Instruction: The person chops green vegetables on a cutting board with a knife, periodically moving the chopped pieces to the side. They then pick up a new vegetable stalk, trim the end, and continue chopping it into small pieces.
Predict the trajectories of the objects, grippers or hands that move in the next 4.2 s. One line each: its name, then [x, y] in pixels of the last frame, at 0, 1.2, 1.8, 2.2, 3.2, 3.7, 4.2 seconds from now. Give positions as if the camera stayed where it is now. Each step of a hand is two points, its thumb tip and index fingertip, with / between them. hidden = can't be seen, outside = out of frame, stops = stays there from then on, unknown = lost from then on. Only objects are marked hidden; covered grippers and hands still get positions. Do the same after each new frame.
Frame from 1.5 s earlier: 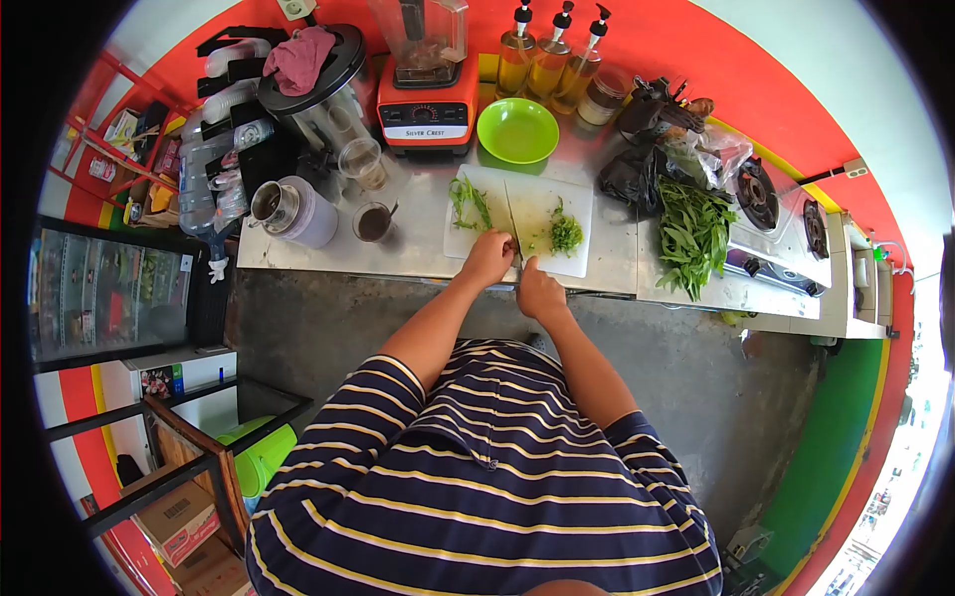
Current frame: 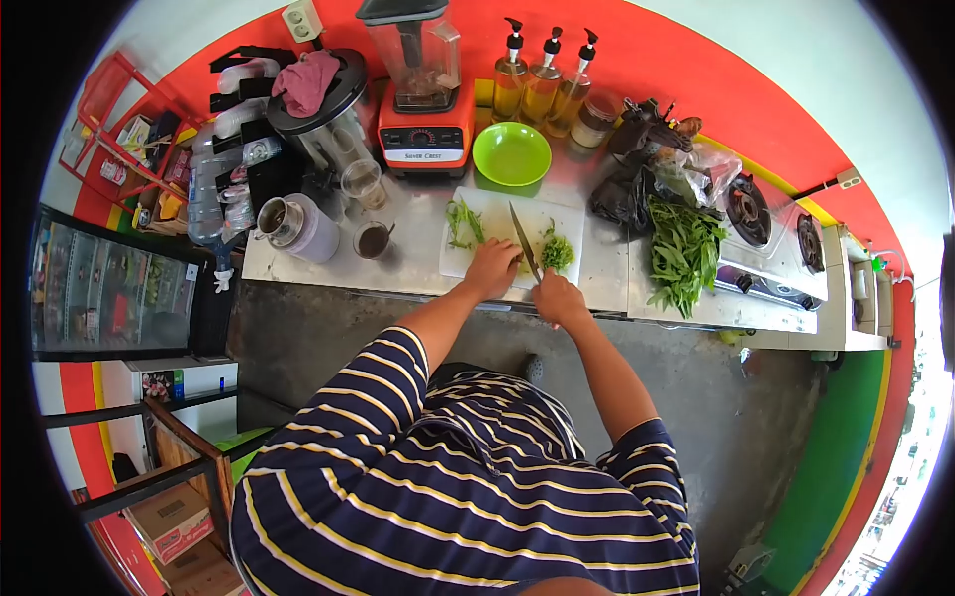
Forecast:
right hand: [541, 284]/[550, 284] [521, 272]/[535, 281] [520, 278]/[535, 282] [519, 279]/[533, 283] stops

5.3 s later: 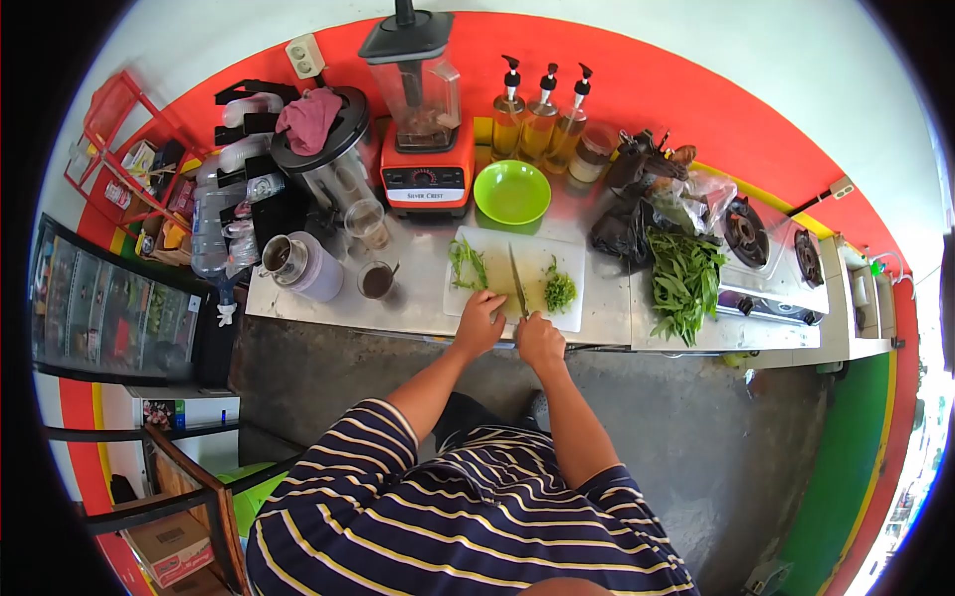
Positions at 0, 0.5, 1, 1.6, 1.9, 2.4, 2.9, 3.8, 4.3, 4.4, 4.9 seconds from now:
kitchen knife: [519, 288] [508, 299] [539, 278] [535, 288] [521, 299] [533, 278] [527, 283] [567, 299] [541, 316] [544, 318] [555, 316]
green vegetable stalk: [463, 268] [463, 268] [463, 268] [471, 251] [481, 252] [510, 299] [494, 294] [513, 285] [501, 291] [502, 296] [517, 294]
left hand: [500, 307]/[503, 295] [465, 275]/[459, 265] [462, 275]/[461, 271] [468, 257]/[465, 255] [481, 251]/[479, 245] [491, 298]/[495, 292] [464, 293]/[466, 286] [510, 276]/[511, 272] [499, 263]/[504, 267] [498, 269]/[499, 272] [516, 286]/[512, 283]
right hand: [521, 316]/[533, 323] [515, 325]/[527, 330] [540, 302]/[548, 316] [536, 308]/[548, 317] [525, 320]/[538, 327] [538, 305]/[553, 309] [530, 306]/[545, 314] [578, 322]/[589, 328] [558, 347]/[566, 343] [561, 350]/[568, 350] [567, 345]/[573, 337]

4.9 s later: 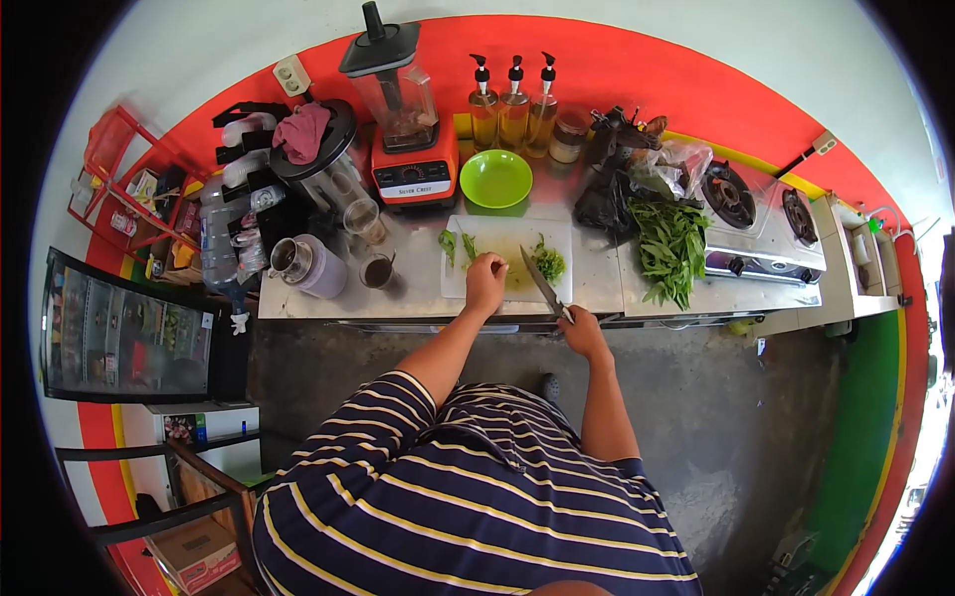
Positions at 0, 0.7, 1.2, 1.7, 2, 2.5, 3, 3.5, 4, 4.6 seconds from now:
kitchen knife: [546, 289] [529, 286] [521, 282] [518, 277] [518, 278] [516, 274] [515, 278] stops
left hand: [506, 263]/[501, 261] [515, 282]/[514, 279] [513, 287]/[517, 284] [509, 290]/[514, 286] [509, 286]/[513, 285] [512, 288]/[512, 283] [510, 291]/[513, 289] [506, 287]/[504, 284] stops
right hand: [560, 315]/[566, 308] [540, 312]/[549, 307] [533, 314]/[540, 311] [534, 307]/[539, 300] [532, 314]/[538, 308] [531, 315]/[537, 304] [525, 315]/[533, 306] [522, 317]/[529, 311] stops

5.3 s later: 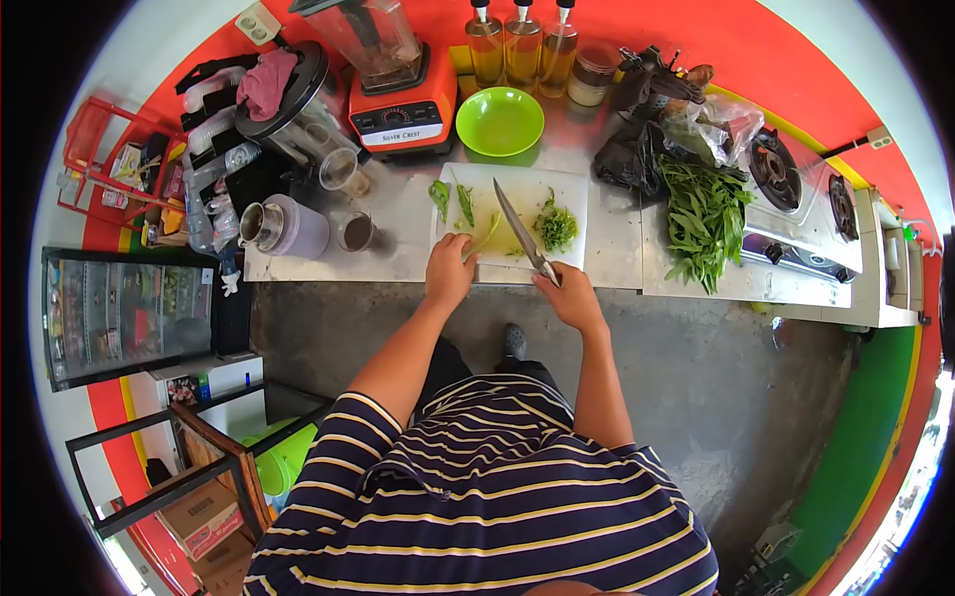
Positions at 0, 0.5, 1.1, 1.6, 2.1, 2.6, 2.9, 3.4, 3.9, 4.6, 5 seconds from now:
kitchen knife: [527, 240] [548, 266] [527, 239] [522, 222] [519, 232] [519, 233] [518, 232] [514, 228] [513, 221] stops
green vegetable stalk: [482, 238] [489, 227] [492, 227] [510, 224] [513, 221] [515, 222] [515, 222] [513, 233] stops
left hand: [474, 252]/[469, 239] [472, 242]/[474, 234] [490, 236]/[490, 220] [504, 233]/[509, 223] [502, 238]/[512, 229] [504, 239]/[513, 229] [503, 235]/[510, 228] stops
right hand: [537, 275]/[547, 278] [566, 304]/[575, 305] [538, 273]/[546, 270] [525, 257]/[538, 259] [526, 272]/[532, 271] [529, 270]/[536, 263] [524, 272]/[531, 267] [521, 265]/[529, 255] [519, 265]/[528, 253] stops

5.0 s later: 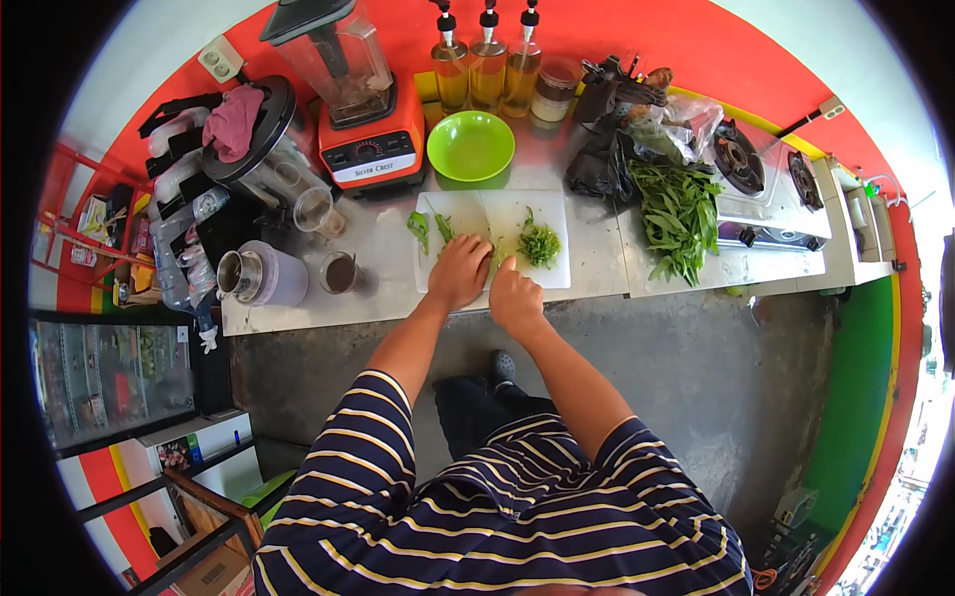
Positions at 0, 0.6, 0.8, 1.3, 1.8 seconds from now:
right hand: [502, 283]/[511, 271] [503, 303]/[512, 288] [502, 288]/[511, 275] [504, 288]/[513, 275] [508, 298]/[515, 286]

